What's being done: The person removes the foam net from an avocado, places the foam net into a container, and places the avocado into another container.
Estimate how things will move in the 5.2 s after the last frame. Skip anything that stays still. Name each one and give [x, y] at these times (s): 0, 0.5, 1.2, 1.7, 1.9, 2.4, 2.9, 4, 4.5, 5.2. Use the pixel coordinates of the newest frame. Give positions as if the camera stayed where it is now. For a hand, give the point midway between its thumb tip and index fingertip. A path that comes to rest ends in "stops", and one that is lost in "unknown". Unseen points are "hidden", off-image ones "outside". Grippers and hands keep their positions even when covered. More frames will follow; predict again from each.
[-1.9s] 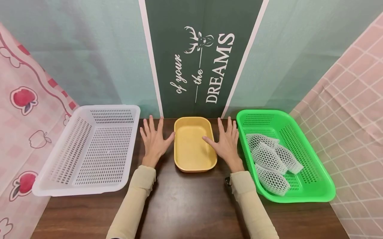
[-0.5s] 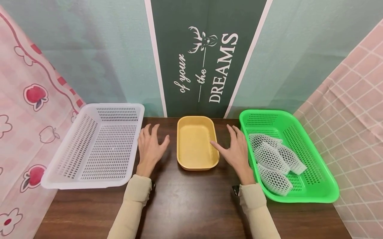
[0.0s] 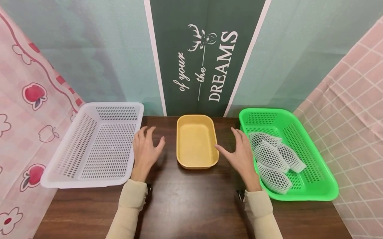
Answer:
left hand: [161, 134] [153, 138] [150, 143] [150, 146] stops
right hand: [229, 138] [239, 143] [266, 151] [285, 158] [286, 162] [283, 168] [281, 173] [282, 178] [284, 176] [289, 178]

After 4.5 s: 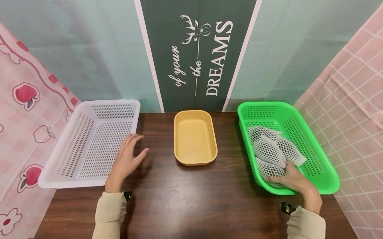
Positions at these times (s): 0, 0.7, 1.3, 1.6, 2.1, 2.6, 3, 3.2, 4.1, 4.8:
dark green avocado: [273, 173] [279, 171] [284, 171] [281, 169] [278, 165] [256, 166] [234, 171] [222, 176] [200, 181] [203, 181]
white foam net: [272, 172] [276, 170] [280, 169] [277, 167] [272, 162] [251, 163] [230, 170] [218, 175] [197, 181] [199, 181]
left hand: [147, 144] [146, 144] [138, 149] [135, 152] [135, 153] [135, 154] [135, 154] [135, 154] [138, 154] [151, 159]
right hand: [284, 171] [289, 173] [292, 173] [289, 171] [285, 168] [260, 168] [239, 175] [226, 179] [204, 184] [209, 183]

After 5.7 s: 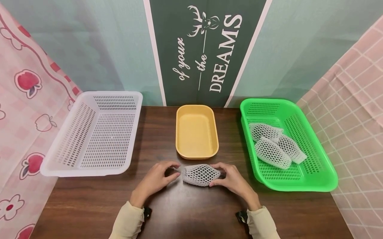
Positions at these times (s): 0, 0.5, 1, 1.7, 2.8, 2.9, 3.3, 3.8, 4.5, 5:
dark green avocado: [203, 175] [202, 174] [198, 174] [195, 174] [185, 167] [183, 166] [177, 156] [161, 146] [127, 135] [114, 139]
white foam net: [201, 175] [202, 174] [202, 174] [202, 174] [204, 168] [206, 167] [210, 157] [206, 139] [198, 133] [195, 135]
left hand: [183, 172] [191, 175] [192, 176] [195, 176] [188, 169] [186, 167] [178, 160] [161, 150] [127, 138] [115, 140]
right hand: [213, 178] [214, 178] [211, 176] [212, 177] [217, 173] [218, 172] [225, 162] [221, 145] [213, 139] [210, 140]

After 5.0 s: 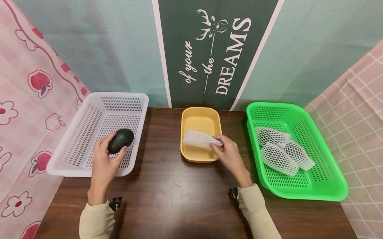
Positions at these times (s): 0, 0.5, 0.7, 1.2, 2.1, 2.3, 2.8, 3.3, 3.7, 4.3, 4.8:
dark green avocado: [121, 141] [123, 147] [124, 148] [125, 152] [127, 157] stops
left hand: [121, 141] [124, 147] [125, 148] [125, 154] [130, 148] [133, 149] [139, 153] stops
right hand: [215, 143] [217, 143] [218, 142] [224, 140] [232, 145] [233, 145] [246, 147] [262, 149] [276, 152] [283, 154] [279, 156]

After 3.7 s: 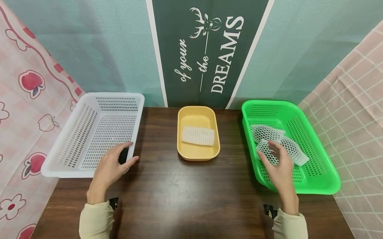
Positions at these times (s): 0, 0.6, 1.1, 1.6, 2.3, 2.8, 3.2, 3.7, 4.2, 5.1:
dark green avocado: [270, 153] [270, 153] [272, 154] [269, 156] [268, 157] [269, 157] [272, 154] [273, 152] [273, 152] [252, 156]
white foam net: [269, 153] [269, 153] [270, 153] [268, 154] [266, 155] [268, 155] [270, 152] [272, 150] [270, 149] [249, 154]
right hand: [271, 148] [278, 150] [275, 152] [271, 156] [268, 158] [269, 157] [271, 152] [273, 149] [272, 148] [251, 156]

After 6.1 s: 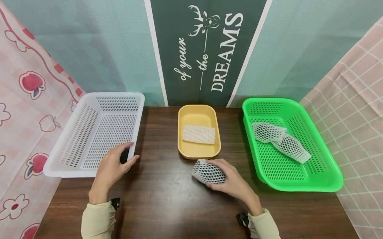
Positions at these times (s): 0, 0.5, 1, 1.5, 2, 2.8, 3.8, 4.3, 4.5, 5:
dark green avocado: [212, 173] [208, 175] [210, 175] [211, 175] [211, 175] [208, 174] [201, 175] [197, 174] [191, 171] [175, 158]
white foam net: [209, 173] [205, 175] [208, 174] [211, 175] [213, 175] [211, 175] [209, 176] [209, 175] [211, 171] [214, 153]
left hand: [136, 151] [137, 151] [136, 150] [144, 150] [173, 161] [197, 174] [204, 175] [202, 175] [198, 172] [178, 160]
right hand: [210, 174] [209, 176] [213, 177] [217, 177] [219, 177] [218, 178] [216, 178] [216, 179] [218, 175] [225, 155]

